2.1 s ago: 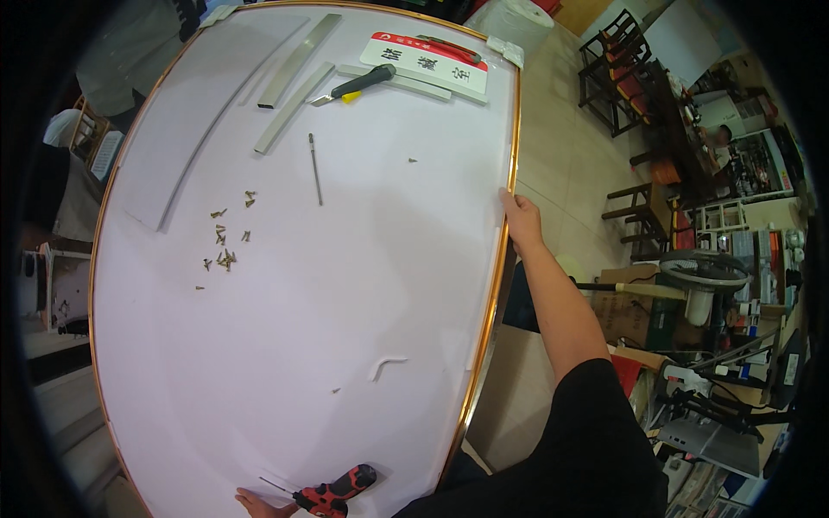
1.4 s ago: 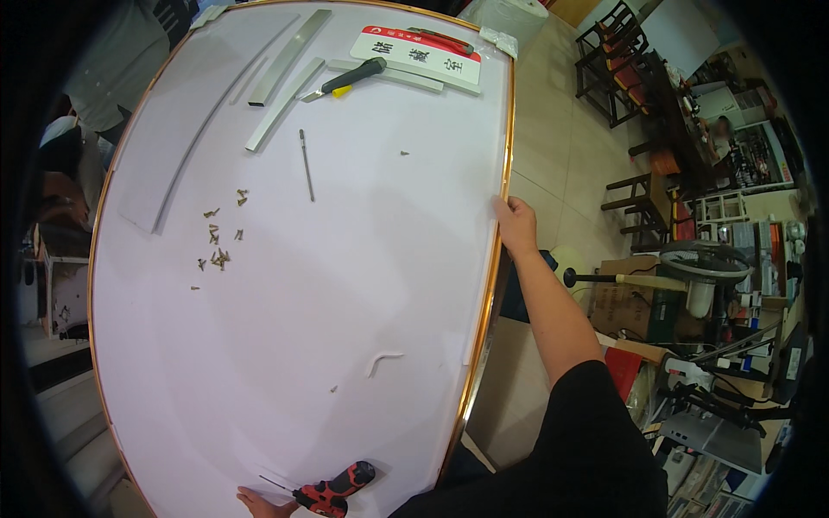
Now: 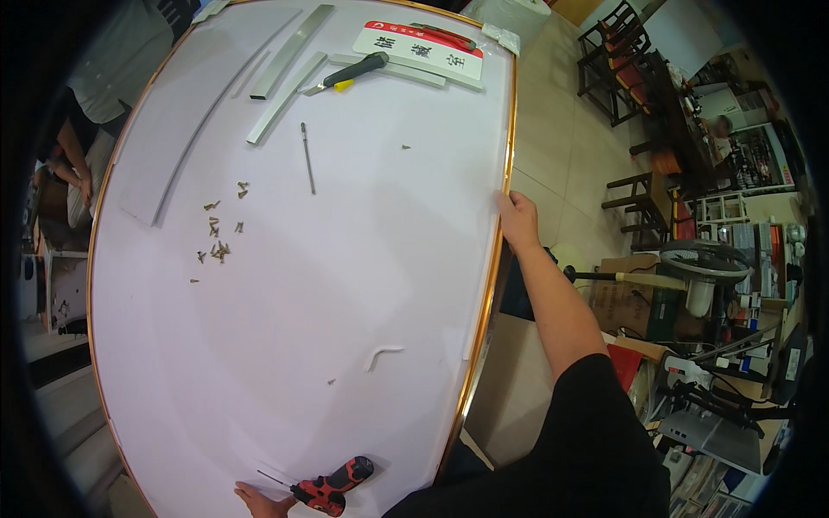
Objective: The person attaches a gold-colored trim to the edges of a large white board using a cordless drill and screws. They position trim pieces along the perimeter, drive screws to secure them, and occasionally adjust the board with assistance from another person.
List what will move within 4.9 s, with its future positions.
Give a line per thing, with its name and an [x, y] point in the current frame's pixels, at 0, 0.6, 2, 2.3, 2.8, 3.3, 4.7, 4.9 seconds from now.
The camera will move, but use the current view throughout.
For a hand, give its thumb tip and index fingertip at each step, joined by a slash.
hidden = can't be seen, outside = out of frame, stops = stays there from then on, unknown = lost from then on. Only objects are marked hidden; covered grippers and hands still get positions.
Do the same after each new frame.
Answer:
right hand: [496, 192]/[493, 202] [496, 193]/[495, 202] [496, 193]/[494, 201] [495, 193]/[495, 200] [495, 192]/[496, 199] [502, 183]/[515, 182] [488, 217]/[512, 200] [419, 376]/[414, 351]

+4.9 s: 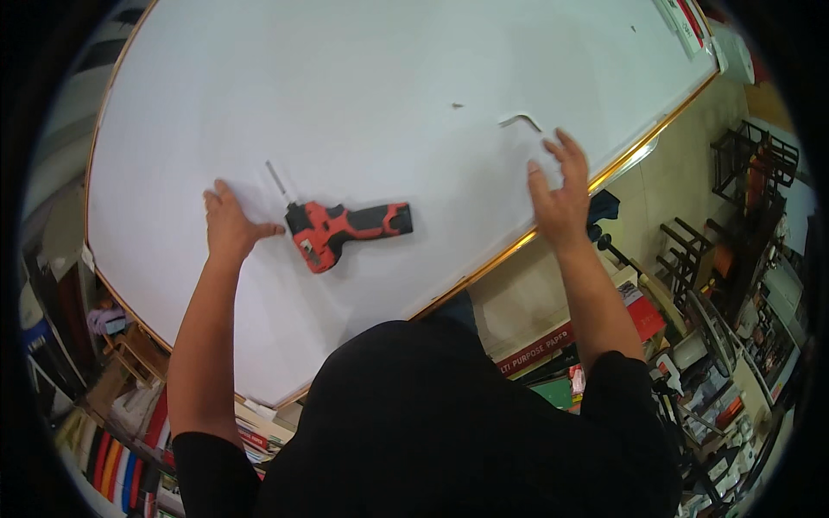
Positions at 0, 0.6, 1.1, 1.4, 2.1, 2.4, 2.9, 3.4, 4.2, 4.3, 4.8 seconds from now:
left hand: [275, 228]/[216, 187] [348, 355]/[340, 338] [357, 358]/[355, 348] [356, 358]/[351, 354] [343, 343]/[337, 334] [341, 337]/[331, 329] [335, 342]/[327, 334] [334, 356]/[327, 350] [344, 361]/[339, 359] [345, 361]/[340, 357] [353, 361]/[364, 360]
right hand: [534, 168]/[549, 144] [403, 338]/[392, 325] [396, 335]/[392, 330] [391, 338]/[387, 332] [406, 343]/[408, 333] [478, 375]/[489, 367] [659, 312]/[665, 302] [659, 367]/[669, 363] [689, 355]/[699, 342] [694, 354]/[705, 339] [648, 308]/[644, 283]

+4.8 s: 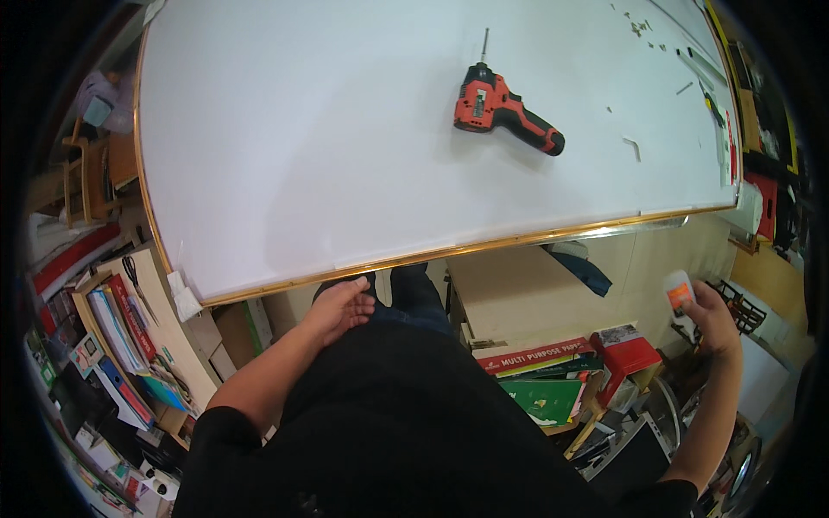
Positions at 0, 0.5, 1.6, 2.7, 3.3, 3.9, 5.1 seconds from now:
white glue bottle with orange label: [680, 294] [484, 214] [349, 217] [341, 220] [340, 219] [392, 189] [409, 207]
left hand: [360, 279]/[367, 289] [367, 255]/[376, 261] [369, 261]/[379, 254] [372, 259]/[382, 253] [372, 260]/[382, 253] [371, 262]/[383, 258] [367, 261]/[382, 261]
right hand: [683, 307]/[677, 294] [485, 211]/[475, 182] [347, 234]/[346, 190] [338, 232]/[340, 193] [340, 231]/[338, 194] [386, 204]/[396, 163] [406, 216]/[416, 179]

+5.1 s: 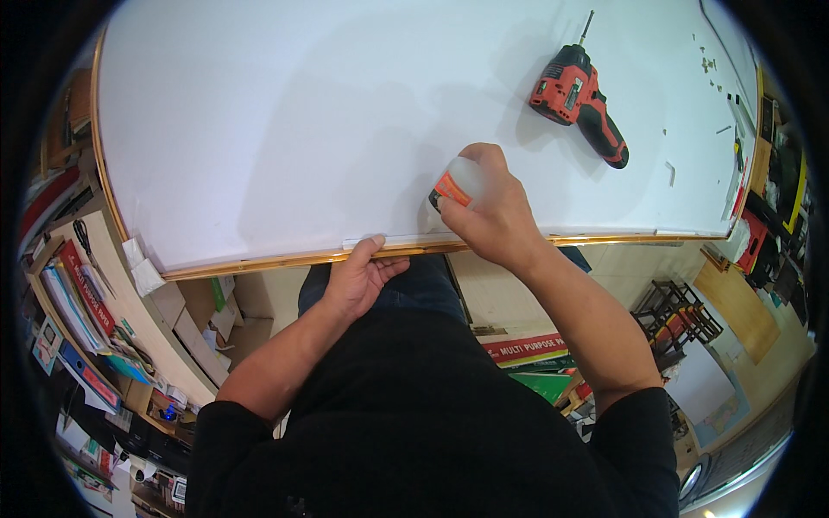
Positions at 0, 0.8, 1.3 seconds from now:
white glue bottle with orange label: [455, 189] [521, 190] [513, 190]
right hand: [450, 199]/[467, 155] [509, 202]/[531, 164] [506, 201]/[527, 163]

